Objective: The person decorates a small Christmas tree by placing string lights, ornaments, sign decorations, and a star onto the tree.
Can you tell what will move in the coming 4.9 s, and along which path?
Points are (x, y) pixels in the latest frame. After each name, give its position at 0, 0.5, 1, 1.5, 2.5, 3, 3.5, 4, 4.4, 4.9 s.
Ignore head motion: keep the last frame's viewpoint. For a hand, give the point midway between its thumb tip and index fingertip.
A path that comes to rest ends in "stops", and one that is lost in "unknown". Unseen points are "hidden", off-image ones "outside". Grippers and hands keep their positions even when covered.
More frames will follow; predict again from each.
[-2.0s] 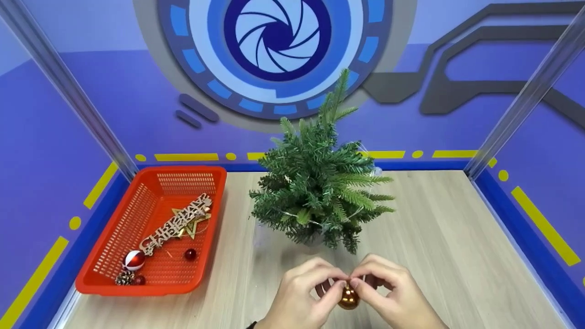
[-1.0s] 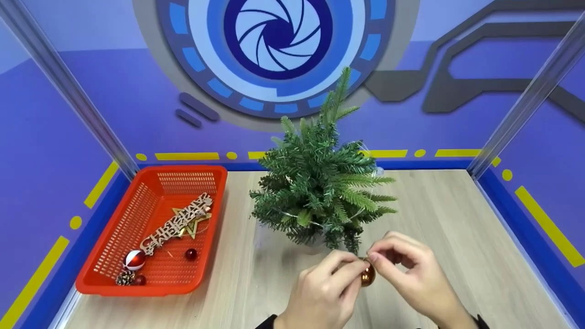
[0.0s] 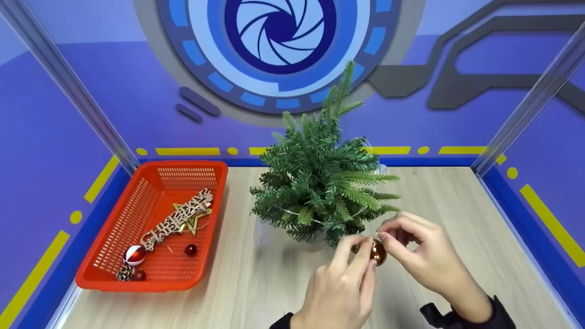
shiny gold ball ornament: (378, 253) (374, 249) (374, 251) (373, 252) (370, 251) stops
left hand: (376, 254) (372, 251) (370, 252) (369, 251) (370, 254) (352, 270) (235, 235) (198, 233) (199, 246) (200, 253)
right hand: (383, 239) (373, 228) (371, 231) (370, 233) (370, 236) (382, 245) (395, 248) (397, 249) (400, 252) (401, 253)

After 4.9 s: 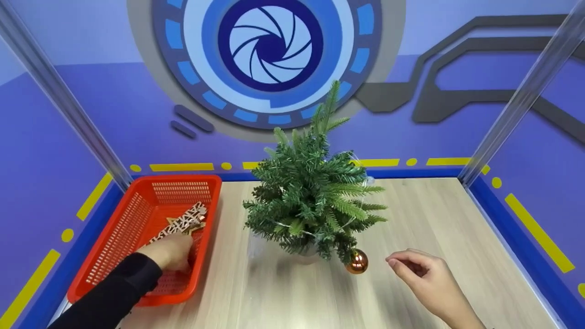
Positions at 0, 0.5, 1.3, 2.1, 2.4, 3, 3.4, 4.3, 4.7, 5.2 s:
small shiny red ball ornament: hidden hidden (249, 258) (310, 300) (305, 297) (328, 308) (336, 299) (317, 289) (301, 264) (299, 243)
left hand: (193, 269) (192, 251) (257, 262) (316, 303) (312, 301) (333, 295) (332, 286) (304, 275) (290, 249) (287, 229)
right hand: (391, 263) (392, 264) (358, 291) (331, 298) (345, 290) (331, 300) (330, 293) (320, 288) (313, 260) (308, 240)

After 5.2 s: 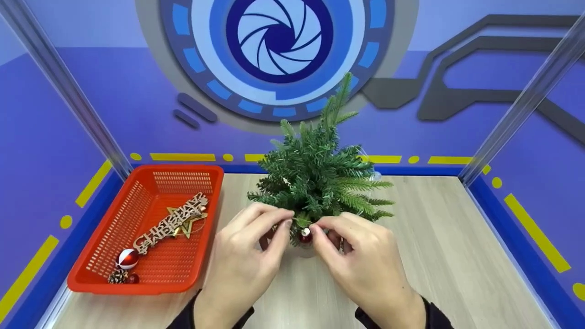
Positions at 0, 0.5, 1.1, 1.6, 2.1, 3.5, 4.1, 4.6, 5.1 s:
small shiny red ball ornament: (305, 236) (304, 235) (302, 241) (297, 245) (302, 243) stops
small dark red ball ornament: (133, 279) (133, 279) (133, 279) (133, 279) (133, 279) (133, 279) hidden hidden (145, 248)
left hand: (296, 221) (300, 219) (301, 221) (303, 222) (291, 224) (137, 252) (141, 279) (142, 282) (154, 255)

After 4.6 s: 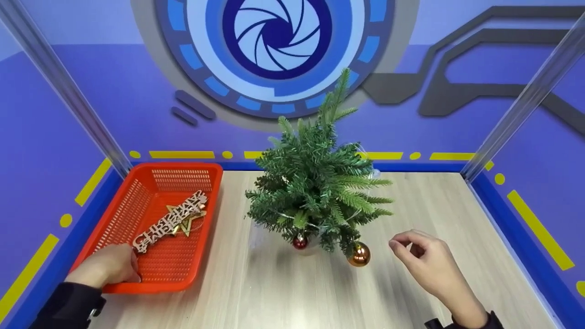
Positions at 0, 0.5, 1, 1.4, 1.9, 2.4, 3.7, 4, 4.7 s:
small dark red ball ornament: hidden (141, 247) (182, 230) (234, 248) (313, 283) (332, 272) (344, 279) (344, 282) (362, 266)
left hand: (141, 280) (153, 253) (193, 236) (244, 254) (320, 286) (332, 274) (347, 274) (349, 271) (355, 256)
right hand: (392, 246) (391, 246) (390, 246) (387, 251) (342, 272) (334, 268) (344, 272) (346, 270) (366, 257)

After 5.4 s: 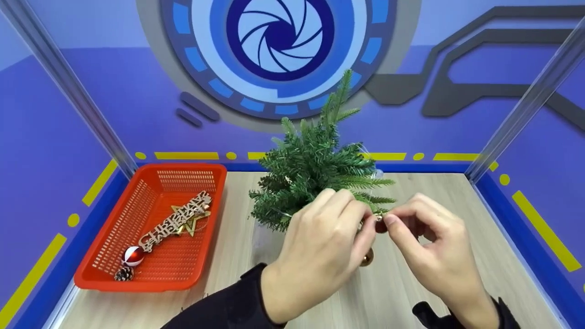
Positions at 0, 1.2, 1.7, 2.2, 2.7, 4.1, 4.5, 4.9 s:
small dark red ball ornament: (380, 225) (364, 217) (358, 217) (359, 218) (352, 226) stops
left hand: (372, 222) (357, 205) (349, 207) unknown
right hand: (388, 224) (375, 205) (373, 205) (374, 209) (409, 223) unknown

